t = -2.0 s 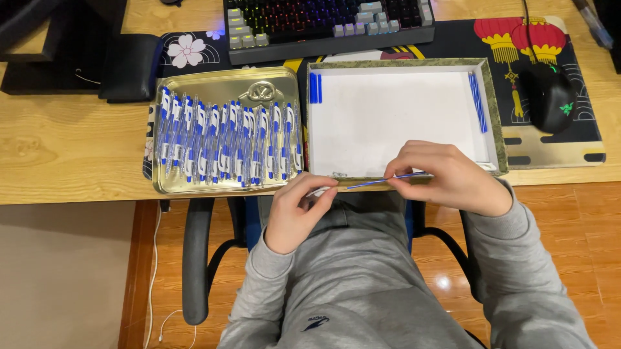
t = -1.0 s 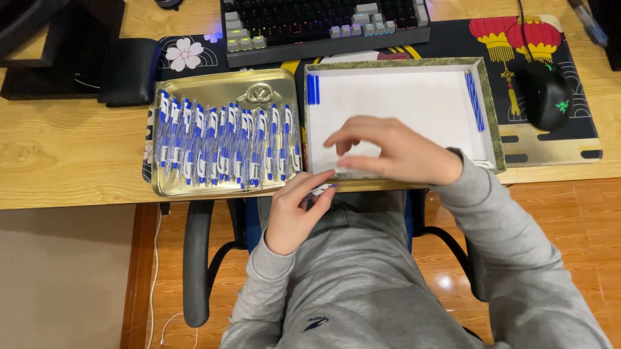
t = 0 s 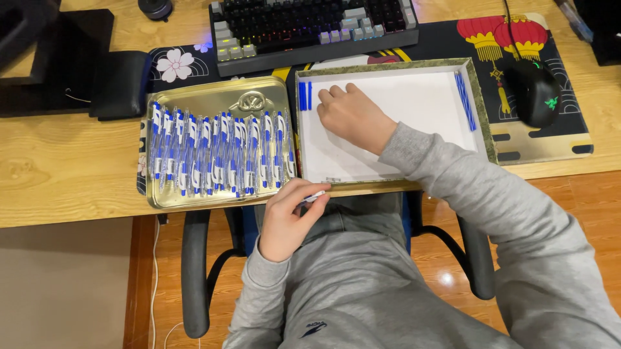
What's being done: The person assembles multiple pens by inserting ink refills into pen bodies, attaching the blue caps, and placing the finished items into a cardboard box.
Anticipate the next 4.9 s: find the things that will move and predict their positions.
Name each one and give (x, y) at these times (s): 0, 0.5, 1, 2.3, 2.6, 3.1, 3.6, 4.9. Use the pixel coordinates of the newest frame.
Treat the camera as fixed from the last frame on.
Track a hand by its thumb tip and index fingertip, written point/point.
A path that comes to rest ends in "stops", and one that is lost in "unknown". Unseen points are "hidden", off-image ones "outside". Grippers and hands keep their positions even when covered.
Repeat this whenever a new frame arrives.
clear pen barrel with white clip: (311, 198) (314, 200) (328, 210) (334, 212) (336, 211) (332, 211) (334, 208) (354, 218)
blue pen cap piece: (337, 133) (354, 153) (384, 157) (367, 205) (366, 204) (358, 206) hidden hidden
left hand: (326, 197)/(330, 186) (330, 197)/(329, 186) (346, 207)/(348, 197) (346, 210)/(349, 202) (350, 211)/(351, 204) (347, 209)/(349, 202) (345, 211)/(344, 202) (349, 219)/(353, 209)
right hand: (340, 115)/(334, 114) (357, 160)/(348, 151) (392, 165)/(373, 157) (361, 207)/(358, 202) (359, 208)/(358, 202) (359, 209)/(360, 202) (353, 213)/(345, 208) (359, 275)/(342, 189)

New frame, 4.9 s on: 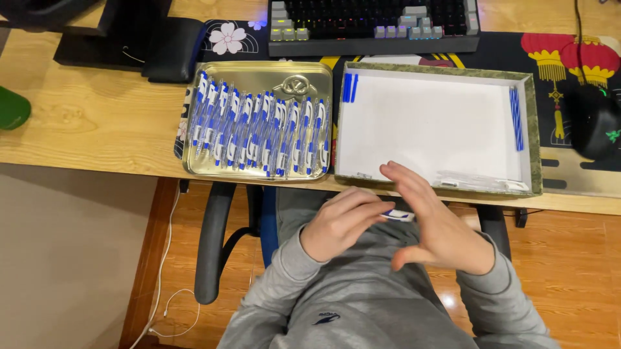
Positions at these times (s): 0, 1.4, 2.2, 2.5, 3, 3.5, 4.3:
clear pen barrel with white clip: hidden (468, 180) (444, 138) (388, 181) (345, 155) (336, 151) (308, 137)
small metal spring: (365, 175) (365, 175) (365, 175) hidden hidden hidden (368, 135)
left hand: (387, 215)/(393, 205) (306, 138)/(299, 129) (331, 156)/(334, 146) (385, 203)/(384, 188) (349, 172)/(362, 174) (341, 171)/(356, 173) (306, 162)/(298, 154)
right hand: (388, 271)/(389, 183) (470, 186)/(465, 174) (449, 148)/(437, 134) (389, 188)/(386, 171) (364, 175)/(356, 172) (356, 172)/(355, 168) (374, 139)/(370, 134)

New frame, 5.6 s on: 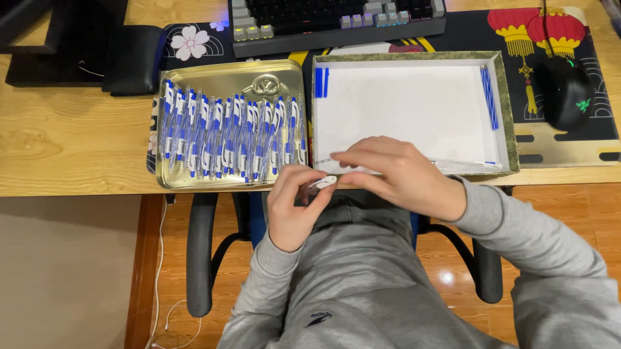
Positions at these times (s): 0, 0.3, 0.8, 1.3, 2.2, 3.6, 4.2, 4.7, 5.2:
clear pen barrel with white clip: (321, 183) (318, 183) (323, 183) (320, 180) (310, 179) (310, 181) (311, 183) (313, 191) (325, 196)
thin blue ink refill: hidden hidden (477, 78) (446, 102) (401, 123) hidden hidden hidden hidden
blue pen cap piece: (326, 82) (326, 82) (326, 82) (326, 82) (326, 82) (326, 82) (336, 119) (347, 160) (350, 187)
left hand: (330, 181)/(324, 174) (330, 181)/(322, 173) (334, 185)/(326, 175) (331, 183)/(324, 173) (322, 176)/(323, 169) (325, 177)/(321, 170) (328, 179)/(327, 168) (332, 181)/(335, 175) (342, 191)/(344, 183)
right hand: (339, 173)/(333, 158) (415, 107)/(437, 76) (436, 113)/(457, 95) (439, 108)/(438, 89) (408, 128)/(411, 123) (345, 110)/(329, 80) (358, 100)/(352, 99) (346, 163)/(341, 142) (358, 189)/(358, 182)

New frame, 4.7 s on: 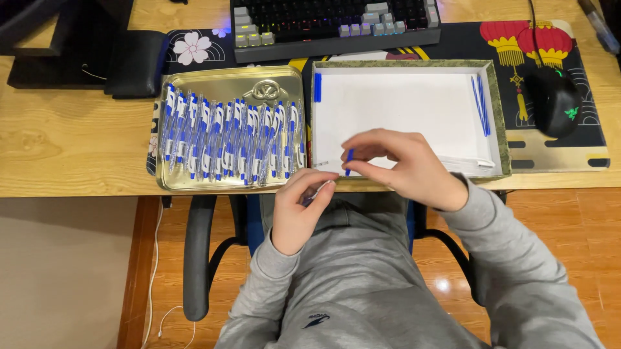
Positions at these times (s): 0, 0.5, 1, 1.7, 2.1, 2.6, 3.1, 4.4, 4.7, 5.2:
clear pen barrel with white clip: (313, 193) (326, 198) (337, 203) (360, 210) (314, 172) (264, 143) (254, 152) hidden hidden hidden
blue pen cap piece: (348, 162) (351, 188) (353, 198) hidden hidden hidden hidden hidden hidden hidden
clear pen barrel with white clip: (454, 162) (454, 162) (454, 162) (454, 162) (454, 162) (454, 162) (454, 162) (442, 161) (444, 163) (362, 161)
left hand: (333, 183)/(336, 178) (343, 194)/(344, 186) (353, 200)/(355, 192) (359, 211)/(362, 201) (315, 181)/(314, 160) (260, 150)/(259, 140) (255, 149)/(248, 140) (276, 173)/(276, 146) (281, 172)/(273, 147) (337, 196)/(331, 165)
right hand: (346, 165)/(343, 145) (358, 191)/(358, 184) (355, 200)/(359, 196) (381, 207)/(375, 207) (419, 200)/(410, 184) (418, 193)/(409, 183) (422, 192)/(411, 182) (445, 170)/(440, 159) (448, 161)/(444, 162) (366, 170)/(363, 154)

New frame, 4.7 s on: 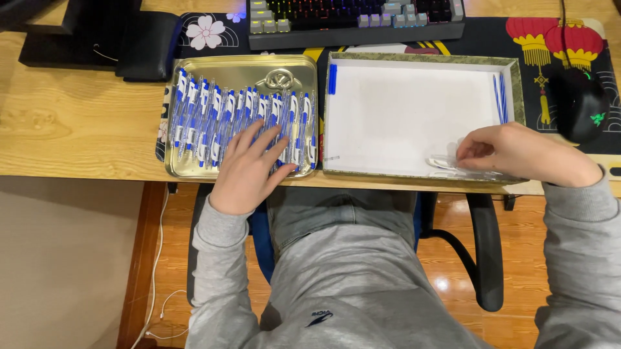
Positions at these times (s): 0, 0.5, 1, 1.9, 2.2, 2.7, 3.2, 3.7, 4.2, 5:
clear pen barrel with white clip: (462, 166) (389, 162) (313, 138) (315, 189) (356, 200) (354, 198) (355, 198) (363, 197) (367, 198) (370, 197)
small metal spring: (332, 158) hidden hidden (377, 151) hidden hidden hidden hidden hidden hidden
left hand: (293, 166)/(286, 140) (351, 195)/(347, 162) (299, 164)/(300, 149) (319, 193)/(313, 181) (360, 201)/(361, 186) (357, 198)/(359, 183) (361, 197)/(366, 183) (361, 197)/(368, 184) (361, 198)/(366, 185) (360, 195)/(370, 182)
right hand: (465, 163)/(461, 164) (384, 170)/(382, 153) (336, 160)/(333, 152) (381, 153)/(378, 148) (366, 195)/(361, 193) (365, 185)/(365, 184) (373, 176)/(378, 157) (450, 131)/(471, 110) (460, 128)/(464, 111) (469, 127)/(484, 115)

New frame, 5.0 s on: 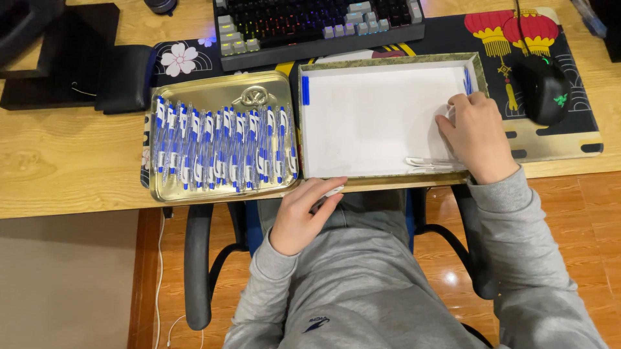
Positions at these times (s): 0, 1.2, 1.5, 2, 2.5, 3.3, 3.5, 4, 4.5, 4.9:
clear pen barrel with white clip: (331, 193) (330, 192) (323, 194) (324, 195) (323, 197) (321, 194) (320, 194) (316, 198) (327, 201) (333, 206)
thin blue ink refill: (466, 85) (427, 117) (410, 126) (374, 183) (363, 185) hidden hidden hidden hidden hidden
blue pen cap piece: (308, 91) (308, 91) (308, 91) (308, 91) (308, 91) (308, 91) (305, 90) (334, 118) (359, 180) (362, 198)
left hand: (338, 195)/(345, 181) (337, 195)/(344, 182) (337, 194)/(341, 185) (338, 194)/(342, 190) (339, 195)/(341, 193) (333, 194)/(336, 185) (332, 193)/(335, 186) (333, 194)/(334, 185) (347, 197)/(352, 193) (350, 206)/(355, 196)
right hand: (440, 118)/(453, 105) (444, 131)/(448, 135) (422, 132)/(426, 129) (392, 179)/(387, 178) (387, 175)/(382, 174) (336, 114)/(305, 92) (334, 113)/(303, 95) (349, 117)/(346, 115) (357, 186)/(351, 167) (361, 200)/(359, 189)

